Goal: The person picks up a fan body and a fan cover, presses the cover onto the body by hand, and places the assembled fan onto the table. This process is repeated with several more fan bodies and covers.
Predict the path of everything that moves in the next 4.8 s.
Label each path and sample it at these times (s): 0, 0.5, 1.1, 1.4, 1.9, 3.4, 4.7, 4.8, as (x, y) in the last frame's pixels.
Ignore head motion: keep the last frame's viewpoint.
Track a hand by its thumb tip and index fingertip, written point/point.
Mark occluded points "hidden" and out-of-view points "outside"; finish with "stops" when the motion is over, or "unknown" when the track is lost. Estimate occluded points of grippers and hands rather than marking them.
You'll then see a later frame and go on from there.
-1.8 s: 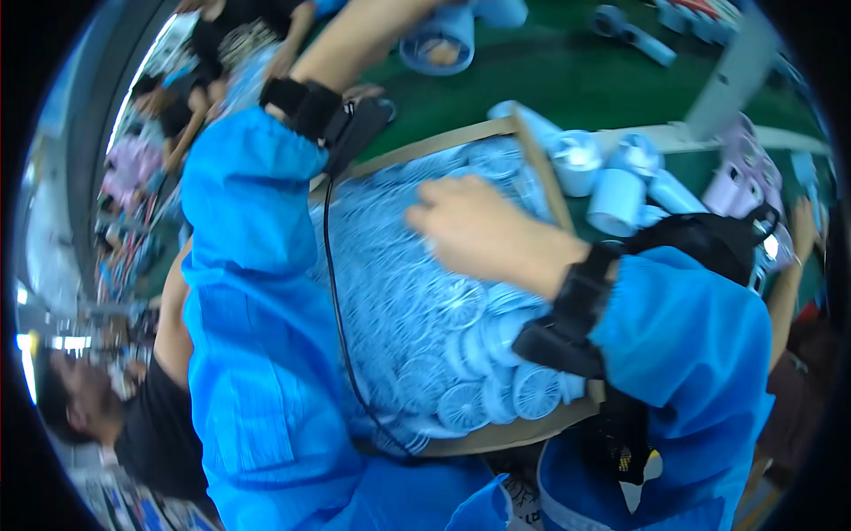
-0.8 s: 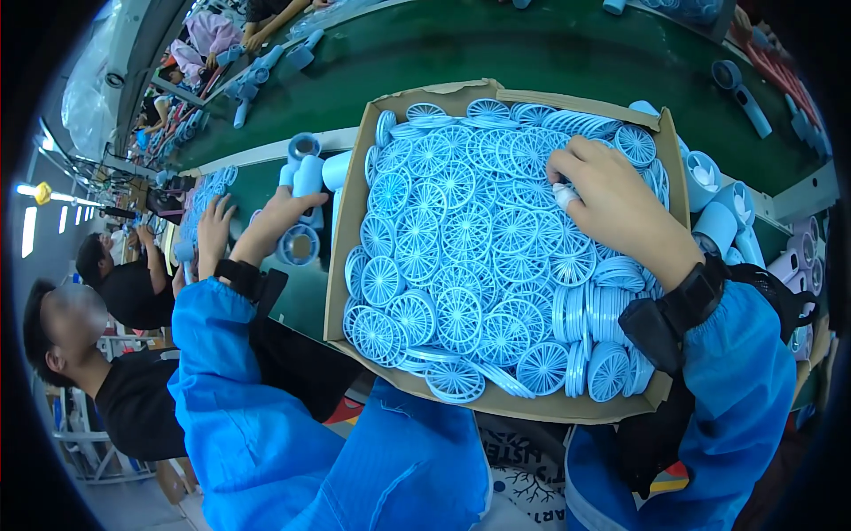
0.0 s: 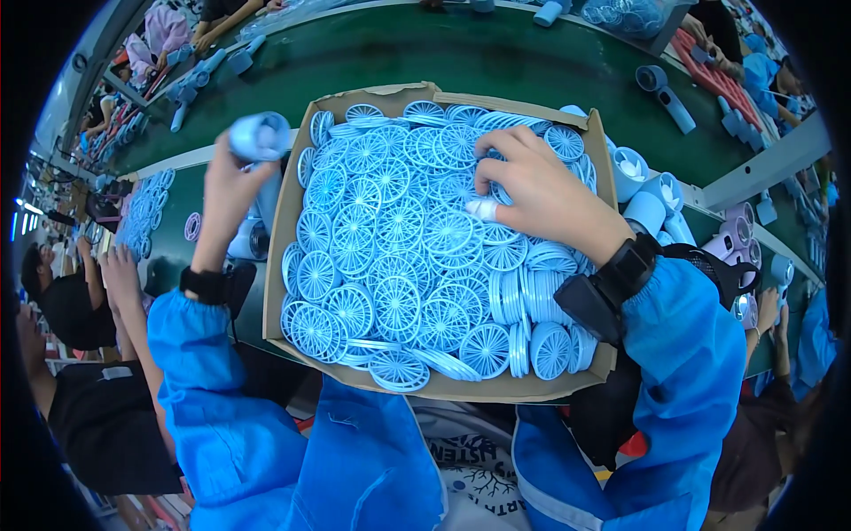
light blue handheld fan body: (261, 149) (405, 83) (416, 107) (424, 114) (433, 121) (469, 157) (446, 99) (446, 99)
round blue fan cover: (489, 186) (473, 150) (494, 120) (503, 130) (504, 136) (484, 101) (453, 54) (453, 54)
light blue handheld fan body: hidden (248, 164) (248, 164) (248, 164) (248, 164) (248, 164) (266, 159) (271, 146)
left hand: (274, 160)/(250, 129) (416, 58)/(374, 22) (463, 122)/(375, 23) (468, 129)/(389, 26) (477, 134)/(404, 30) (492, 158)/(467, 72) (274, 143)/(261, 115) (286, 126)/(271, 94)
right hand: (481, 205)/(488, 188) (477, 170)/(471, 145) (501, 125)/(489, 96) (529, 135)/(483, 121) (541, 138)/(476, 128) (488, 136)/(481, 72) (491, 182)/(461, 157) (491, 180)/(462, 155)

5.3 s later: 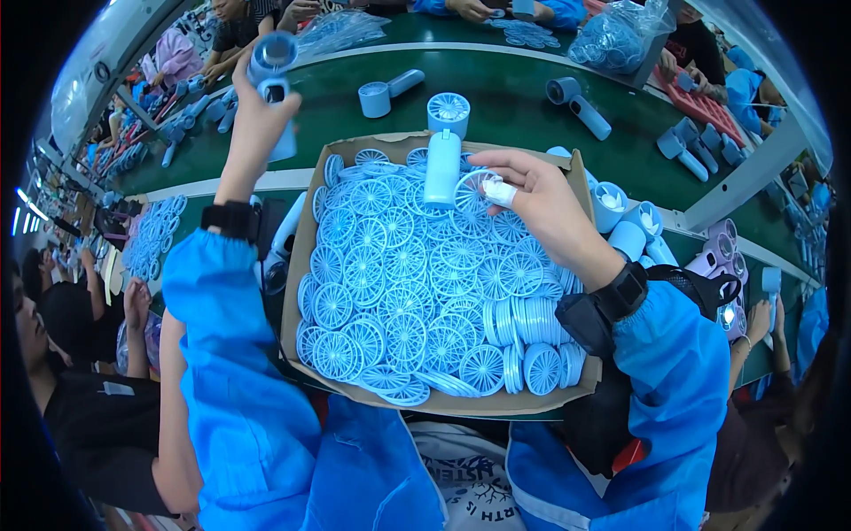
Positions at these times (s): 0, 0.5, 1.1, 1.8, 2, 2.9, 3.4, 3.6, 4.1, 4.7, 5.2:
light blue handheld fan body: (275, 90) (413, 137) (395, 147) (436, 178) (449, 195) (267, 158) (288, 191) stops
round blue fan cover: (479, 192) (497, 166) (497, 174) (507, 144) (487, 155) hidden hidden hidden hidden hidden hidden
light blue handheld fan body: hidden (284, 229) (284, 229) (284, 229) (284, 229) (284, 229) (262, 262) (254, 207) (417, 162) (426, 138) (457, 195)
round blue fan cover: hidden hidden hidden hidden hidden hidden hidden hidden hidden (501, 218) (502, 157)
left hand: (301, 100)/(258, 60) (462, 159)/(388, 63) (466, 163)/(410, 69) (483, 177)/(493, 176) (494, 203)/(489, 161) (285, 172)/(287, 129) (301, 230)/(294, 218) (276, 198)/(247, 187) (374, 164)/(366, 163) (446, 138)/(441, 130) (475, 200)/(449, 108)
right hand: (480, 185)/(467, 165) (509, 156)/(494, 141) (526, 155)/(481, 158) (505, 183)/(506, 139) (497, 191)/(498, 146) unknown

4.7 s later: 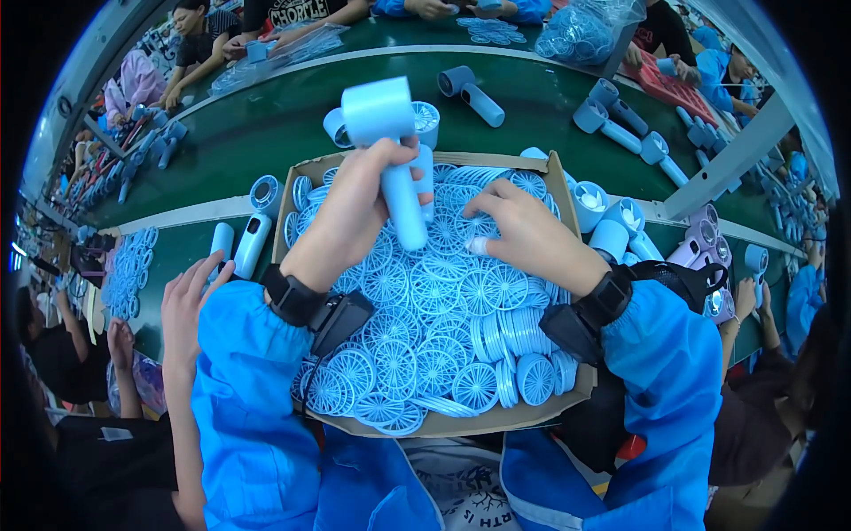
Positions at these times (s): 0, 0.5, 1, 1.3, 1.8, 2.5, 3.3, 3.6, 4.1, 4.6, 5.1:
light blue handheld fan body: (257, 226) (257, 226) (257, 226) (257, 226) (257, 226) (257, 226) (257, 226) (257, 226) (248, 239) (241, 154) (417, 166)
round blue fan cover: hidden hidden hidden hidden hidden hidden hidden hidden hidden (303, 63) (430, 116)
light blue handheld fan body: (392, 157) (425, 214) (428, 221) (427, 221) (443, 227) (657, 220) (331, 112) (308, 137) (276, 155) stops
round blue fan cover: (479, 228) (475, 169) (464, 184) (462, 184) (467, 183) (448, 169) (347, 78) hidden hidden hidden hidden
left hand: (415, 152)/(409, 143) (449, 215)/(416, 120) (458, 228)/(428, 126) (458, 223)/(421, 125) (464, 229)/(436, 136) (442, 169)/(428, 118) (354, 99)/(318, 70) (319, 143)/(314, 105) (263, 244)/(247, 225) (305, 141)/(312, 111) (448, 169)/(398, 95)
right hand: (477, 248)/(473, 223) (471, 209)/(477, 160) (461, 230)/(459, 177) (459, 231)/(458, 176) (457, 227)/(450, 173) (471, 175)/(454, 126) (486, 239)/(467, 212) (487, 253)/(464, 221) (489, 245)/(469, 213) (495, 241)/(482, 212) (492, 222)/(483, 198)

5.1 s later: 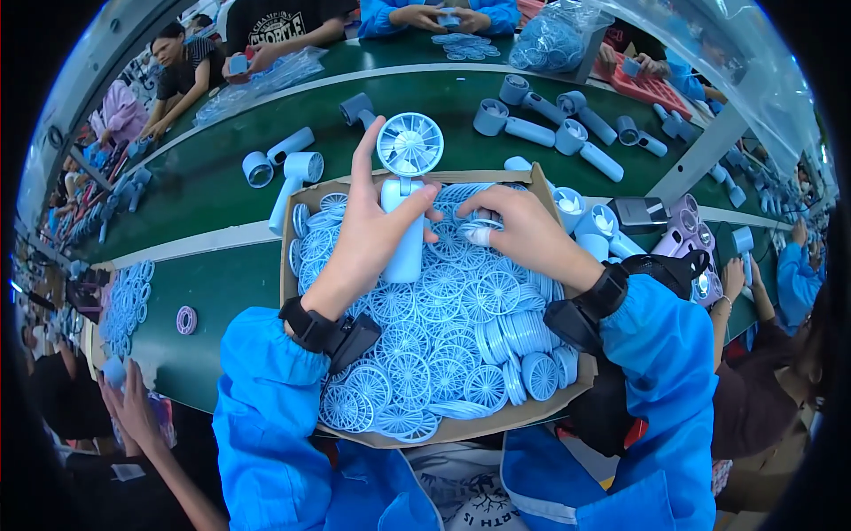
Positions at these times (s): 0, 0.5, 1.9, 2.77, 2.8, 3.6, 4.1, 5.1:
light blue handheld fan body: (406, 196) (416, 183) (313, 168) stops
light blue handheld fan body: hidden hidden (271, 255) (412, 177) (413, 181) (428, 206) (457, 220) (458, 228)
round blue fan cover: (479, 226) (470, 222) (465, 220) (464, 188) (464, 189) (483, 176) (476, 182) (468, 180)
left hand: (431, 192)/(378, 124) (416, 205)/(384, 130) (274, 199)/(259, 167) (451, 190)/(373, 98) (453, 195)/(376, 103) (457, 208)/(409, 132) (465, 232)/(439, 146) (477, 232)/(444, 157)
right hand: (474, 235)/(464, 213) (470, 231)/(454, 209) (469, 224)/(463, 213) (479, 190)/(468, 174) (480, 191)/(467, 173) (484, 214)/(471, 169) (475, 222)/(474, 176) (476, 214)/(464, 181)

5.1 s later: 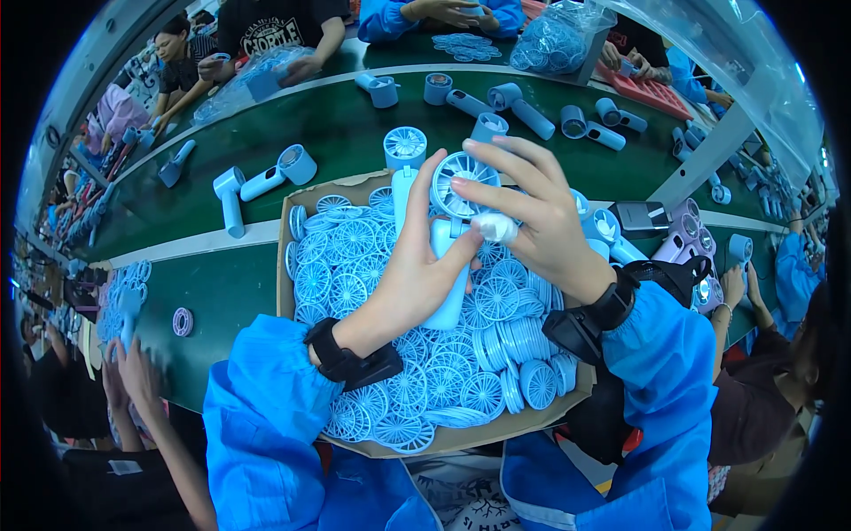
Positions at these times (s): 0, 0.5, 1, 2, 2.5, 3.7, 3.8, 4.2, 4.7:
light blue handheld fan body: (455, 232) (448, 231) (413, 203) (406, 207) (434, 222) (451, 227) (448, 228) (449, 228) (410, 220)
round blue fan cover: (465, 183) (463, 187) (478, 190) (475, 196) (471, 184) (463, 185) (456, 181) (461, 191) (423, 170)
left hand: (475, 237)/(442, 159) (449, 205)/(445, 155) (456, 207)/(385, 132) (461, 220)/(359, 140) (459, 221)/(411, 147) (470, 234)/(432, 156) (472, 230)/(433, 155) (444, 201)/(434, 146) (430, 190)/(427, 169)
right hand: (474, 218)/(461, 184) (475, 204)/(459, 150) (484, 197)/(471, 180) (470, 233)/(465, 193) (473, 225)/(473, 173) (471, 223)/(458, 179) (468, 213)/(455, 169) (470, 207)/(460, 148) (485, 180)/(465, 160)

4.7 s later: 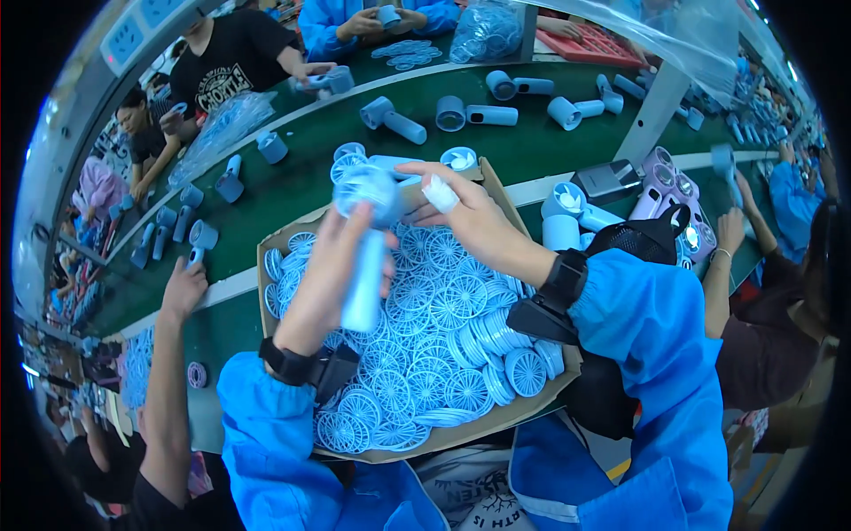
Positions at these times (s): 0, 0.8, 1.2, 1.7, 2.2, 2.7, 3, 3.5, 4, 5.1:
light blue handheld fan body: (376, 162) (376, 162) (376, 162) (376, 162) (324, 171) (274, 133) (326, 195) (364, 203) (387, 215) (412, 238)
round blue fan cover: hidden hidden hidden hidden hidden (452, 259) (447, 226) (445, 193) (441, 191) (422, 193)
left hand: (374, 212)/(372, 191) (290, 186)/(299, 177) (295, 185)/(304, 175) (326, 187)/(334, 179) (358, 178)/(356, 168) (312, 140)/(270, 128) (368, 171)/(292, 133) (422, 212)/(326, 135) (423, 205)/(359, 145) (430, 235)/(396, 159)
right hand: (421, 189)/(400, 174) (635, 207)/(614, 184) (622, 323)/(630, 277) (632, 323)/(636, 279) (488, 307)/(468, 276) (457, 261)/(438, 237) (461, 217)/(449, 203) (461, 185)/(445, 169) (456, 213)/(438, 188) (437, 234)/(415, 195)

